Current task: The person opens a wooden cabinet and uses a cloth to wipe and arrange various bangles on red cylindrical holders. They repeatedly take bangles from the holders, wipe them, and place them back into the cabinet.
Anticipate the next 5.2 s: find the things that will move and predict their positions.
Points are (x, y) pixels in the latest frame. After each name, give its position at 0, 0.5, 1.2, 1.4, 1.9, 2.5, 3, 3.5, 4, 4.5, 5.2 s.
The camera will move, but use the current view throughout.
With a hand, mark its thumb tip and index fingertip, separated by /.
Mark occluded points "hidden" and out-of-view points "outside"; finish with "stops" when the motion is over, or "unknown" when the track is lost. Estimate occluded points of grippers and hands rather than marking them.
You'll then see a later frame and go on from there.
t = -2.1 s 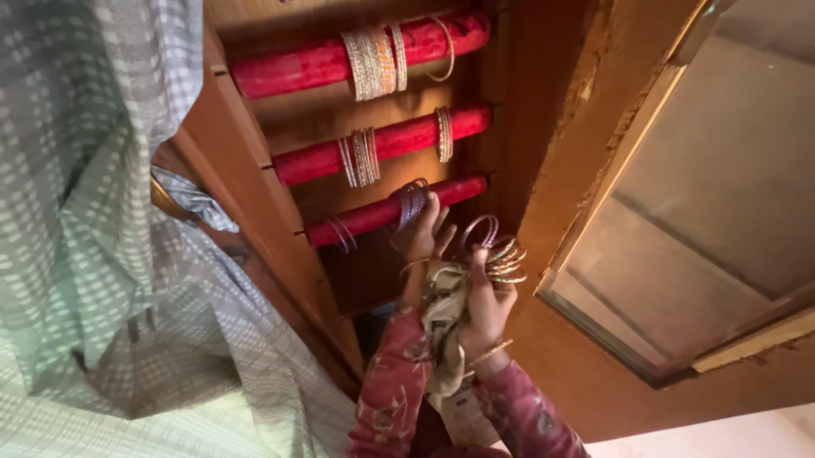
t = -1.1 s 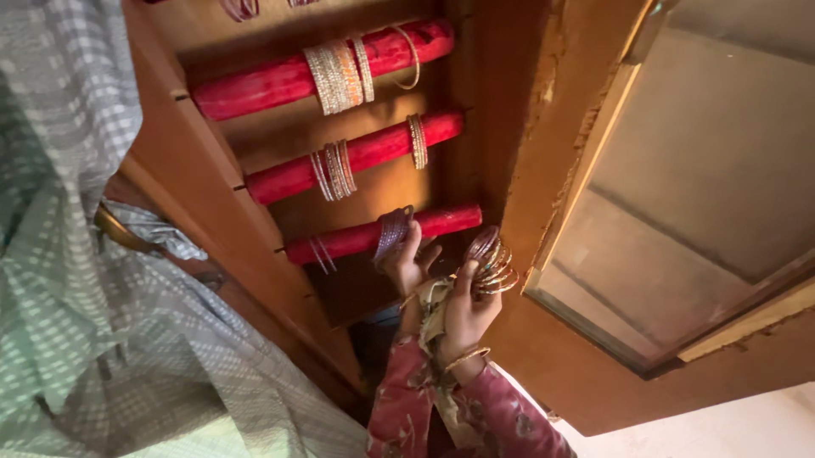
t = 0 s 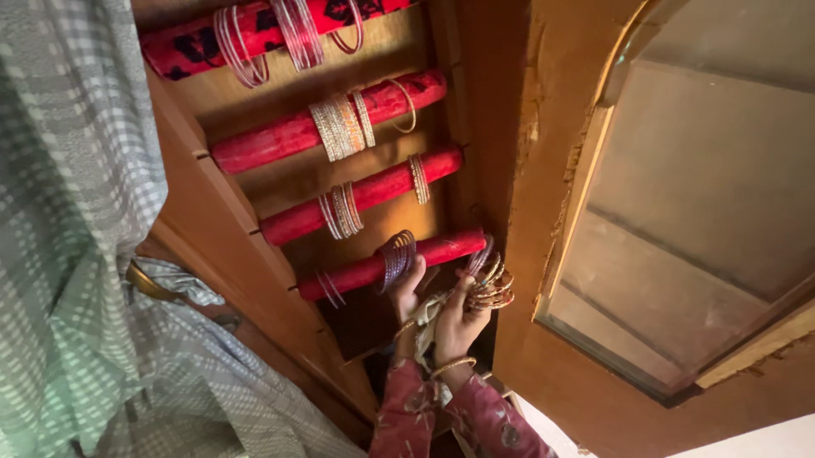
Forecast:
beige cloth: (427, 323) (420, 323) (423, 324) (423, 325) (435, 341) (437, 347) (434, 351) (438, 403) (441, 420) outside outside
bunch of ornate gold bangles: (492, 288) (484, 285) (483, 283) (485, 285) (484, 289) (483, 292) (488, 313) (489, 354) (487, 360) (477, 390) (476, 393)
few thin pink bangles: (480, 257) (478, 255) (455, 253) (455, 255) (458, 253) (442, 254) (426, 247) stops
red cylindrical bangle holder: (391, 265) (387, 269) (383, 270) (384, 271) (384, 273) (382, 271) (377, 255) (374, 265) (356, 264) stops
left hand: (412, 289)/(417, 281) (415, 280)/(418, 269) (412, 269)/(414, 256) (414, 268)/(418, 259) (412, 265)/(413, 256) (415, 265)/(412, 256) (411, 252)/(407, 245) (412, 262)/(398, 254) (401, 302)/(414, 294) (417, 363)/(470, 381) (500, 422)/(490, 390)
right hand: (466, 281)/(462, 274) (459, 276)/(452, 270) (454, 275)/(448, 282) (457, 277)/(457, 274) (457, 274)/(452, 278) (447, 275)/(445, 272) (457, 286)/(453, 275) (453, 332)/(434, 341) (443, 347)/(429, 350) (437, 430)/(424, 393) (465, 447)/(449, 403)

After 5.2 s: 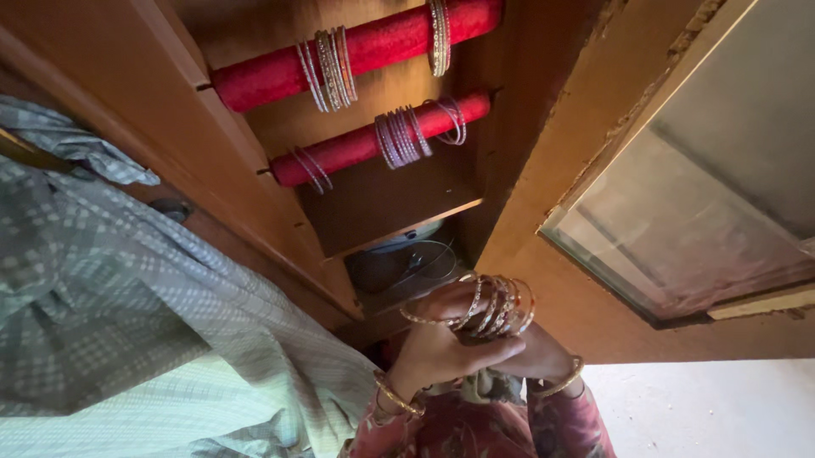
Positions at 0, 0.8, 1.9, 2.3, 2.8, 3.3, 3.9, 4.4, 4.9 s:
beige cloth: (490, 384) (482, 356) (495, 380) (494, 350) (524, 364) (518, 375) (506, 382) (482, 351) (465, 325)
bunch of ornate gold bangles: (486, 307) (421, 282) (463, 304) (497, 268) (495, 289) (484, 298) (474, 306) (465, 278) (451, 244)
left hand: (518, 345)/(510, 309) (418, 269)/(449, 256) (409, 286)/(485, 287) (445, 311)/(455, 273) (503, 354)/(468, 259) (486, 339)/(476, 265) (462, 348)/(469, 268) (458, 321)/(451, 234) (466, 86)/(458, 21)
right hand: (461, 351)/(451, 310) (457, 313)/(455, 274) (465, 342)/(458, 324) (505, 291)/(490, 297) (533, 307)/(513, 314) (497, 326)/(483, 325) (472, 342)/(457, 333) (458, 310)/(447, 304) (448, 264)/(435, 263)

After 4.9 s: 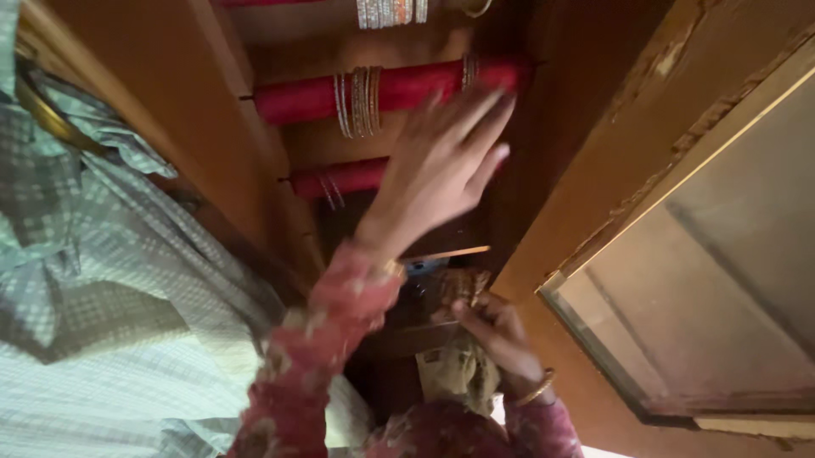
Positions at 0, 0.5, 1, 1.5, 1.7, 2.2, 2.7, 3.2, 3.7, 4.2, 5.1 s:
beige cloth: (466, 371) (468, 377) (464, 320) (466, 258) (462, 258) (504, 275) (515, 235) (517, 241) (516, 242) (495, 221) (499, 212)
bunch of ornate gold bangles: (465, 290) (457, 300) (482, 218) (532, 164) (530, 174) (572, 153) (621, 80) (625, 84) (604, 90) (578, 100) (568, 100)
red cylindrical bangle holder: (391, 89) (391, 89) (419, 96) (416, 92) (427, 100) (429, 105) (441, 87) (433, 85) (432, 85) (431, 93) (429, 94)
left hand: (502, 151)/(503, 100) (455, 117)/(459, 61) (419, 118)/(412, 75) (404, 114)/(404, 63) (407, 116)/(408, 71) (414, 120)/(406, 74) (412, 97)/(397, 54) (402, 96)/(392, 52) (403, 91)/(394, 51) (402, 100)/(401, 58) (400, 102)/(399, 61)
right hand: (459, 308)/(447, 305) (468, 312)/(445, 317) (473, 243)/(457, 234) (495, 189)/(487, 178) (497, 205)/(490, 188) (530, 188)/(543, 161) (563, 139)/(583, 110) (572, 123)/(625, 53) (600, 112)/(608, 64) (618, 124)/(619, 91) (593, 108)/(620, 61)

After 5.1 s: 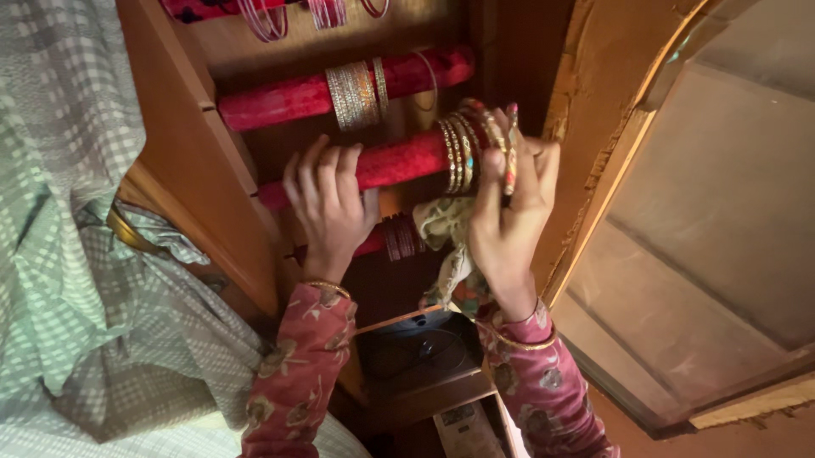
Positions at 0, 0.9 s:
bunch of ornate gold bangles: (474, 150) (457, 154)
right hand: (491, 152)/(501, 118) (515, 163)/(521, 150)

